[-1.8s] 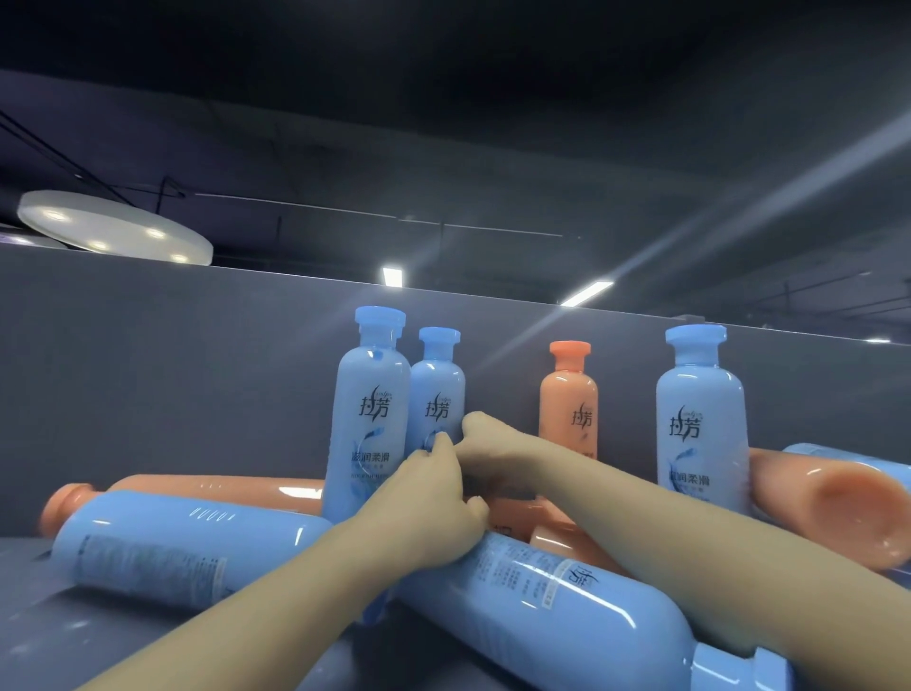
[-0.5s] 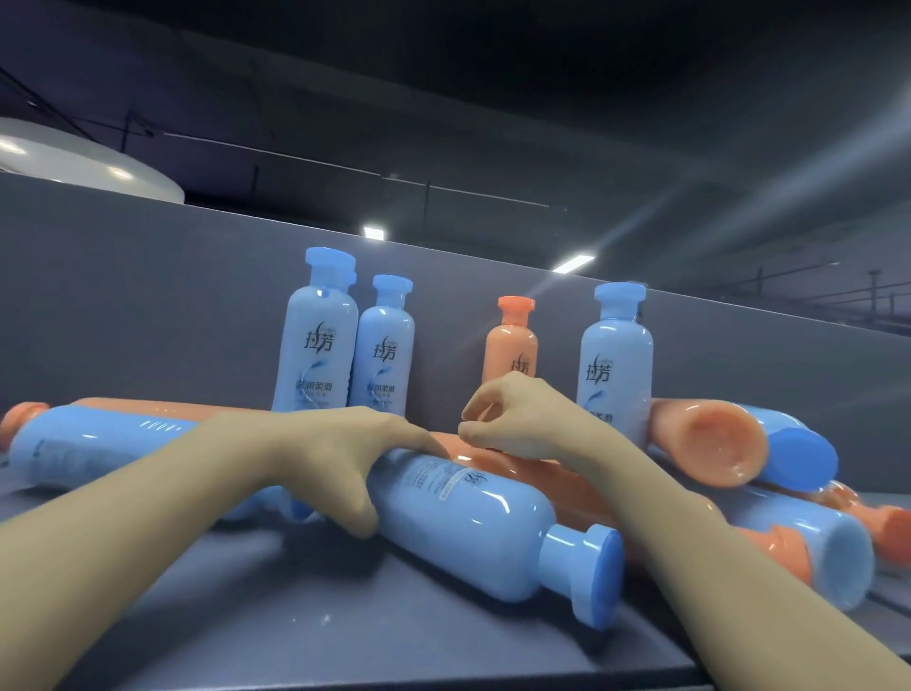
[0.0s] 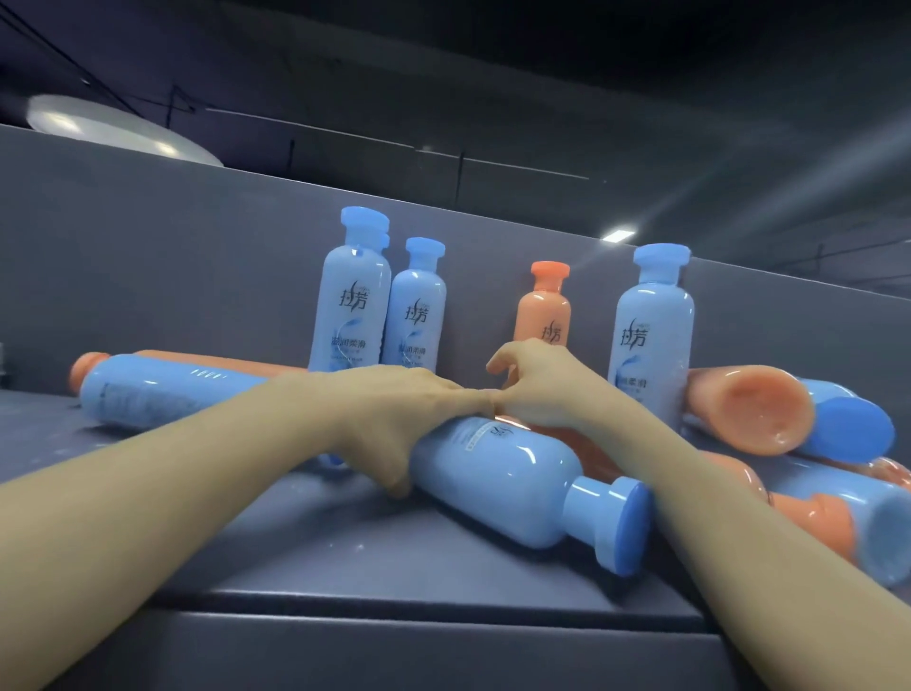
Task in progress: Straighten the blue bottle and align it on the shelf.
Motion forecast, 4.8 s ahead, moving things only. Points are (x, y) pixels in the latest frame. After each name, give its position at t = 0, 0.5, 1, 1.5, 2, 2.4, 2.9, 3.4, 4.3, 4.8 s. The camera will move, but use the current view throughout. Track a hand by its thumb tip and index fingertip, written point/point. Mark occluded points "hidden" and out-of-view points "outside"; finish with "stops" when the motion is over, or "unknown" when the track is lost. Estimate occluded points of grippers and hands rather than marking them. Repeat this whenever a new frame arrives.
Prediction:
blue shampoo bottle: (486, 466) (490, 455) (456, 321) (408, 291) (426, 331) (428, 322) (429, 346) (429, 350) (430, 346) (429, 334)
right hand: (468, 392)/(480, 358) (488, 352)/(494, 320) (490, 376)/(447, 331) (416, 365)/(403, 313) (405, 415)/(403, 310) (384, 401)/(412, 308) (382, 415)/(406, 357) (378, 421)/(396, 357) (377, 422)/(400, 354) (379, 410)/(394, 347)

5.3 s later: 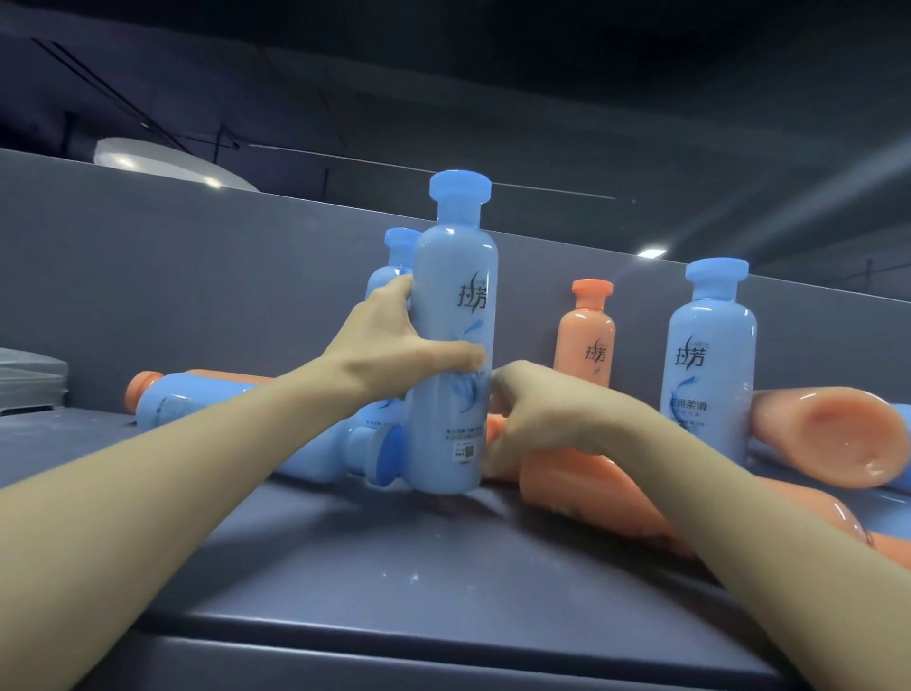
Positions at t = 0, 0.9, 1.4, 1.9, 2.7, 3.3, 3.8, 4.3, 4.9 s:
blue shampoo bottle: (451, 346) (446, 351) (445, 352) (461, 362) (464, 370) stops
orange shampoo bottle: (569, 445) (567, 448) (590, 456) (595, 456) (621, 460) (627, 461) stops
left hand: (484, 360)/(459, 316) (478, 373)/(458, 317) (479, 373)/(460, 320) (489, 383)/(471, 328) (483, 376)/(455, 259) unknown
right hand: (478, 467)/(471, 426) (474, 468)/(448, 436) (529, 472)/(510, 434) (533, 471)/(512, 427) (563, 472)/(540, 433) unknown

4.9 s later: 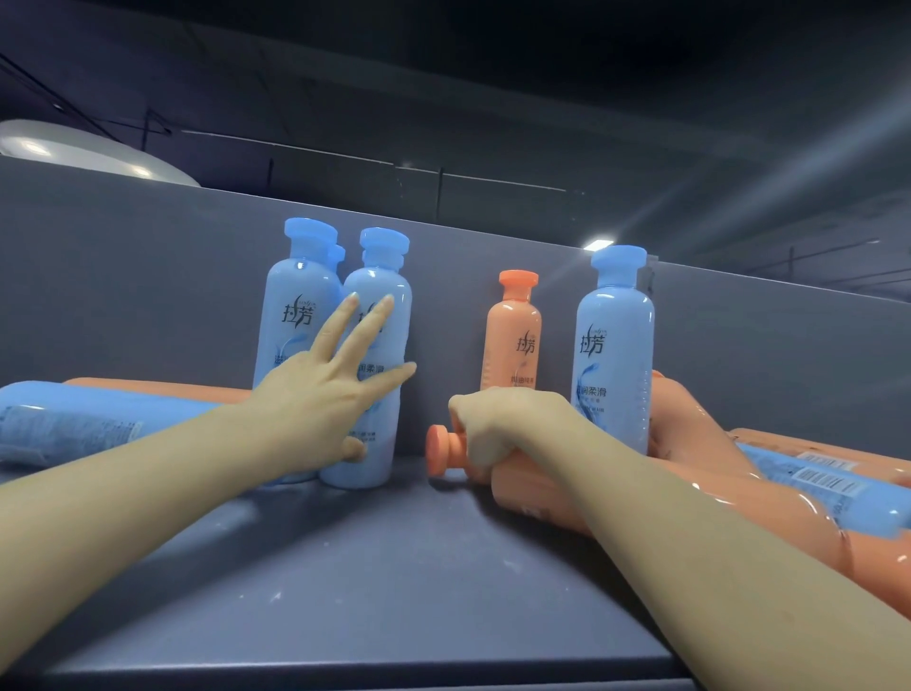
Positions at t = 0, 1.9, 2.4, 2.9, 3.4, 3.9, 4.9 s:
blue shampoo bottle: (370, 368) (359, 365) (355, 364) (355, 365) (320, 336) stops
blue shampoo bottle: (121, 427) (121, 427) (121, 427) (121, 427) (121, 427) (121, 427) (96, 434)
orange shampoo bottle: (541, 453) (532, 449) (529, 448) (530, 448) (525, 447) (469, 429) (469, 429)
left hand: (375, 444)/(428, 352) (371, 450)/(417, 360) (382, 451)/(407, 378) (385, 444)/(407, 378) (384, 427)/(415, 358) (256, 409)/(292, 362) (90, 463)/(184, 408)
right hand: (481, 457)/(470, 440) (483, 461)/(470, 435) (471, 457)/(467, 437) (474, 459)/(465, 434) (460, 438)/(449, 420) (377, 426)/(371, 410) (226, 449)/(234, 413)

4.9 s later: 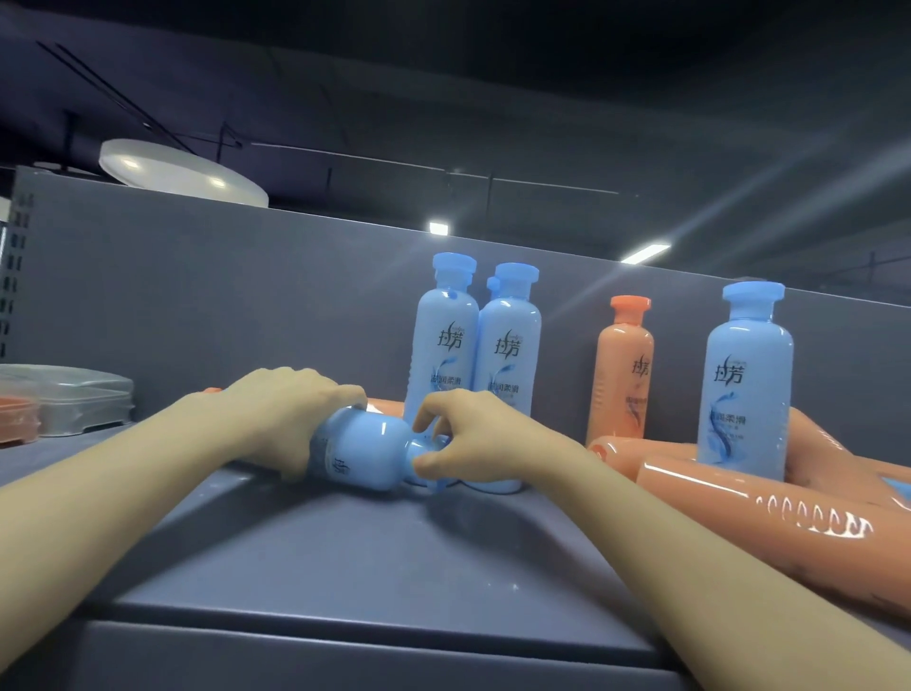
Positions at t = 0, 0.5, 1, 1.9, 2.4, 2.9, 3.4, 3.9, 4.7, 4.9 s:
blue shampoo bottle: (306, 439) (331, 407) (365, 394) (452, 377) (451, 368) (468, 371) (462, 371) (446, 366) (433, 379) (432, 380)
left hand: (296, 462)/(356, 418) (323, 449)/(364, 377) (381, 422)/(400, 356) (472, 326)/(480, 357) (444, 316)/(471, 327) (418, 333)/(456, 345) (489, 391)/(488, 345) (476, 388)/(470, 336) (443, 394)/(431, 302) (442, 390)/(437, 299)
right hand: (411, 457)/(405, 425) (438, 383)/(443, 346) (460, 350)/(466, 338) (462, 383)/(429, 340) (471, 399)/(399, 366) (427, 400)/(437, 373) (413, 413)/(459, 367) (402, 413)/(442, 363) (404, 421)/(432, 384) (403, 420)/(431, 383)

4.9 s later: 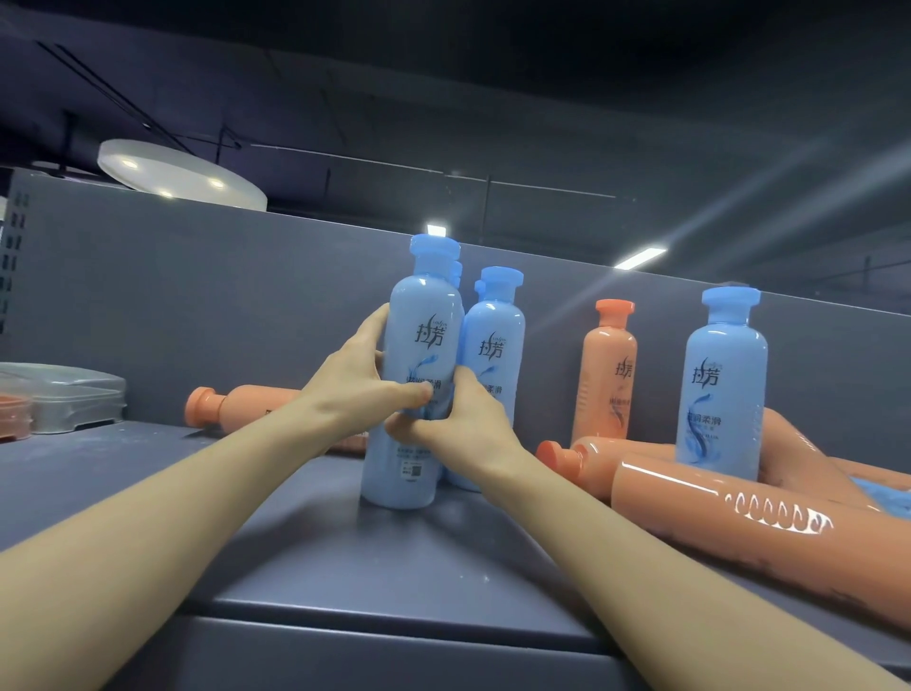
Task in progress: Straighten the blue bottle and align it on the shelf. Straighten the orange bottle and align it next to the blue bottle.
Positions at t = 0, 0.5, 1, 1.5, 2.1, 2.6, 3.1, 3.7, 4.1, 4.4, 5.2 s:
orange shampoo bottle: (780, 536) (780, 536) (780, 536) (780, 536) (780, 536) (762, 534) (763, 530) (745, 513) (660, 432) (604, 399) (563, 376)
left hand: (425, 389)/(422, 301) (423, 390)/(430, 310) (424, 390)/(428, 314) (407, 319)/(390, 259) (556, 429)/(574, 369) (619, 470)/(628, 406) (640, 519)/(665, 449) (640, 515)/(677, 417) (618, 459)/(637, 340) (573, 462)/(566, 352) (618, 434)/(591, 377)
right hand: (387, 419)/(416, 383) (383, 431)/(418, 387) (388, 421)/(419, 389) (426, 400)/(446, 374) (567, 436)/(560, 418) (702, 532)/(677, 472) (747, 551)/(727, 495) (718, 531)/(680, 475) (657, 462)/(665, 422) (672, 401)/(647, 397) (577, 376)/(580, 379)

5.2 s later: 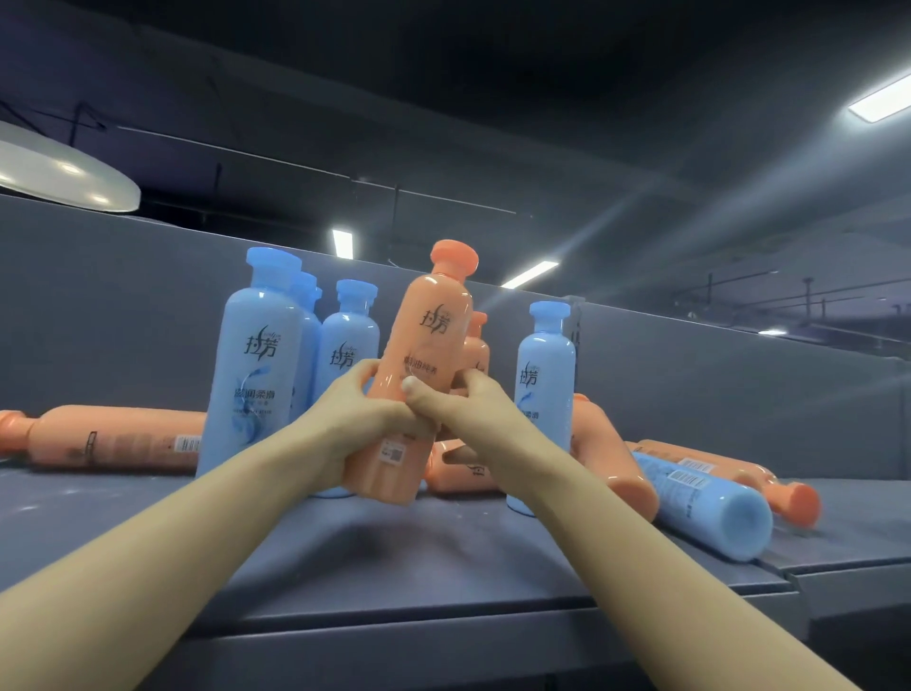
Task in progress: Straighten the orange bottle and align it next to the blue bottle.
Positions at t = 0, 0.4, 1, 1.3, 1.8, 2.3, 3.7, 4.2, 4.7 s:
orange shampoo bottle: (413, 382) (429, 384) (426, 326) (418, 342) (403, 369) (403, 380) (398, 387) stops
left hand: (431, 431)/(422, 382) (457, 428)/(468, 403) (430, 360)/(412, 347) (405, 374)/(403, 347) (395, 403)/(404, 369) (404, 418)/(411, 356) (404, 430)/(408, 381) (403, 431)/(406, 367) (404, 438)/(410, 378)
right hand: (399, 382)/(411, 384) (405, 374)/(417, 376) (392, 325)/(411, 329) (396, 341)/(410, 349) (419, 375)/(405, 376) (421, 382)/(396, 384) (423, 390)/(409, 391) stops

